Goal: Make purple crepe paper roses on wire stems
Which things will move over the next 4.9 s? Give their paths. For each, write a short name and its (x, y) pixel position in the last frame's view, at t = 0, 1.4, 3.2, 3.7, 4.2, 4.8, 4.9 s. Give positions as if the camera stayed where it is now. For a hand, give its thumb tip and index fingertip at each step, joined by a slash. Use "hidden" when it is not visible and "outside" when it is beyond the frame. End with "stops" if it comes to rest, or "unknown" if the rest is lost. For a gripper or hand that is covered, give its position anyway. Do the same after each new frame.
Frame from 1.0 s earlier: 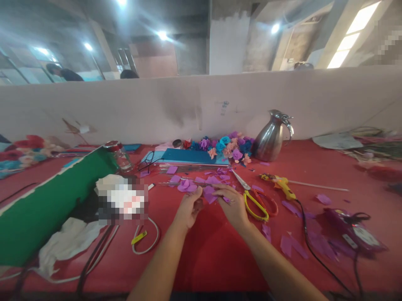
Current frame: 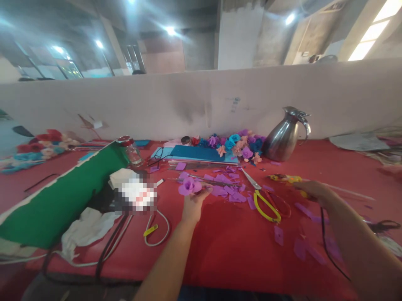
purple crepe paper rose: (190, 186) hidden hidden hidden (207, 186) (203, 177) (202, 175)
yellow hot glue gun: (294, 181) (238, 206) (237, 206) (272, 182) (283, 176) (285, 179) (285, 179)
purple crepe paper petal: (206, 189) (214, 205) (213, 204) (216, 205) (219, 202) (221, 183) (223, 180)
left hand: (210, 188)/(209, 189) (212, 202)/(214, 200) (212, 204)/(213, 202) (212, 203)/(214, 202) (216, 198)/(216, 194) unknown
right hand: (291, 180)/(298, 189) (242, 217)/(240, 211) (241, 216)/(240, 211) (267, 189)/(272, 198) (274, 175)/(271, 178) (226, 182)/(224, 186) (229, 177)/(227, 181)

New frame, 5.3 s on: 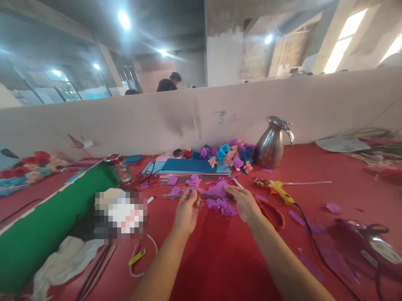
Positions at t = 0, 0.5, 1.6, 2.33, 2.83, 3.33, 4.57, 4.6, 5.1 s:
purple crepe paper rose: (194, 181) (197, 188) (197, 186) (200, 187) (199, 187) (200, 187) (200, 194) (199, 195) (201, 189)
purple crepe paper petal: (218, 190) (218, 190) (212, 186) (212, 185) (211, 186) (211, 185) hidden hidden hidden
left hand: (199, 190)/(196, 193) (206, 195)/(204, 194) (208, 194)/(205, 191) (208, 195)/(207, 194) (207, 193)/(206, 191) (207, 196)/(206, 193) (207, 199)/(206, 200) (207, 199)/(206, 199) (209, 199)/(208, 196)
right hand: (224, 186)/(225, 190) (224, 188)/(225, 190) (216, 187)/(217, 189) (213, 187)/(211, 188) (215, 187)/(216, 189) (212, 187)/(211, 189) (206, 200)/(203, 194) (206, 200)/(203, 194) (208, 199)/(206, 194)

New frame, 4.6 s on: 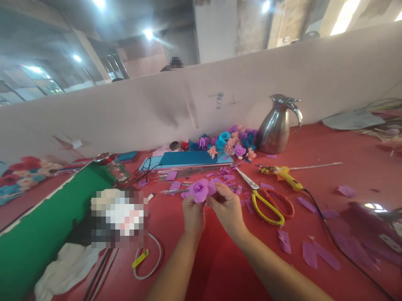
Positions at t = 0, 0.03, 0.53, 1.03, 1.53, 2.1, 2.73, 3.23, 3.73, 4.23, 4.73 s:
purple crepe paper rose: (200, 191) (199, 191) (201, 185) (201, 188) (202, 189) (201, 187) (202, 190) (203, 181) (206, 182) stops
right hand: (207, 197)/(202, 190) (207, 197)/(203, 190) (210, 195)/(207, 190) (210, 191)/(209, 204) (218, 190)/(216, 197) (208, 192)/(206, 193) (210, 196)/(206, 196) (210, 192)/(209, 188) (208, 193)/(211, 189) (212, 191)/(212, 189) (209, 193)/(209, 187)

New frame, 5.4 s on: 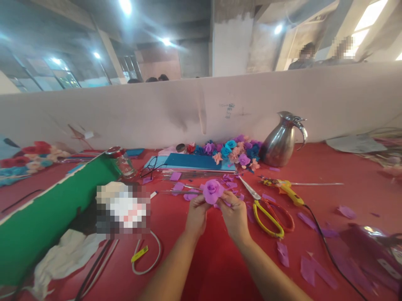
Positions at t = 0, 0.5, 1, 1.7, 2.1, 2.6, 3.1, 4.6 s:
left hand: (217, 199)/(217, 196) (214, 197)/(211, 190) (203, 189)/(207, 186) (204, 191)/(203, 184) (216, 197)/(215, 190) (213, 198)/(211, 189) (213, 198)/(211, 192) (212, 206)/(213, 199)
right hand: (215, 197)/(211, 193) (216, 195)/(215, 193) (213, 198)/(213, 195) (213, 198)/(213, 197) (214, 197)/(213, 196) (212, 198)/(209, 198) (214, 196)/(211, 196) (216, 205)/(214, 210)

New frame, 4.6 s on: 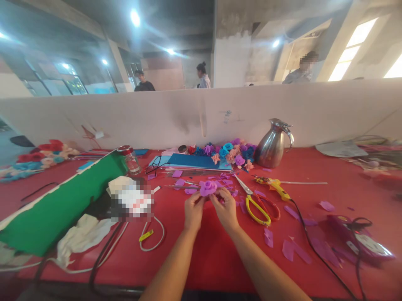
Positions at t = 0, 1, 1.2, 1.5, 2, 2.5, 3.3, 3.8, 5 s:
purple crepe paper rose: (208, 188) (213, 199) (214, 202) (215, 203) (219, 208) (200, 184) (205, 184) (205, 187) (206, 188)
left hand: (209, 195)/(210, 190) (208, 197)/(214, 196) (210, 199)/(216, 198) (210, 202)/(217, 199) (214, 205)/(221, 203) (204, 191)/(202, 189) (207, 192)/(207, 190) (209, 193)/(208, 189) (210, 195)/(209, 188)
right hand: (212, 195)/(210, 199) (218, 185)/(215, 193) (217, 188)/(216, 195) (221, 186)/(218, 193) (217, 192)/(214, 197) (210, 195)/(207, 191) (207, 197)/(203, 196) (210, 194)/(210, 194) (210, 194)/(210, 191)

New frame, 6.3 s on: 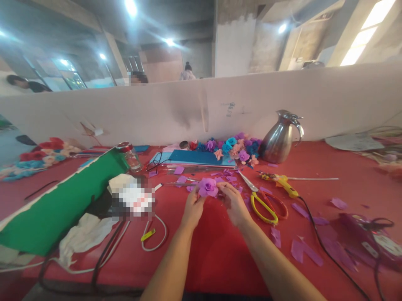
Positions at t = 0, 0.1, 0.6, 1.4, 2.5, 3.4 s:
left hand: (209, 191)/(210, 183) (211, 192)/(212, 184) (211, 194)/(214, 188) (209, 192)/(210, 188) (212, 194)/(212, 188) (195, 185)/(203, 193)
right hand: (220, 188)/(217, 189) (219, 188)/(218, 191) (221, 188)/(221, 191) (208, 198)/(206, 196) (212, 197)/(210, 200) (210, 196)/(208, 197)

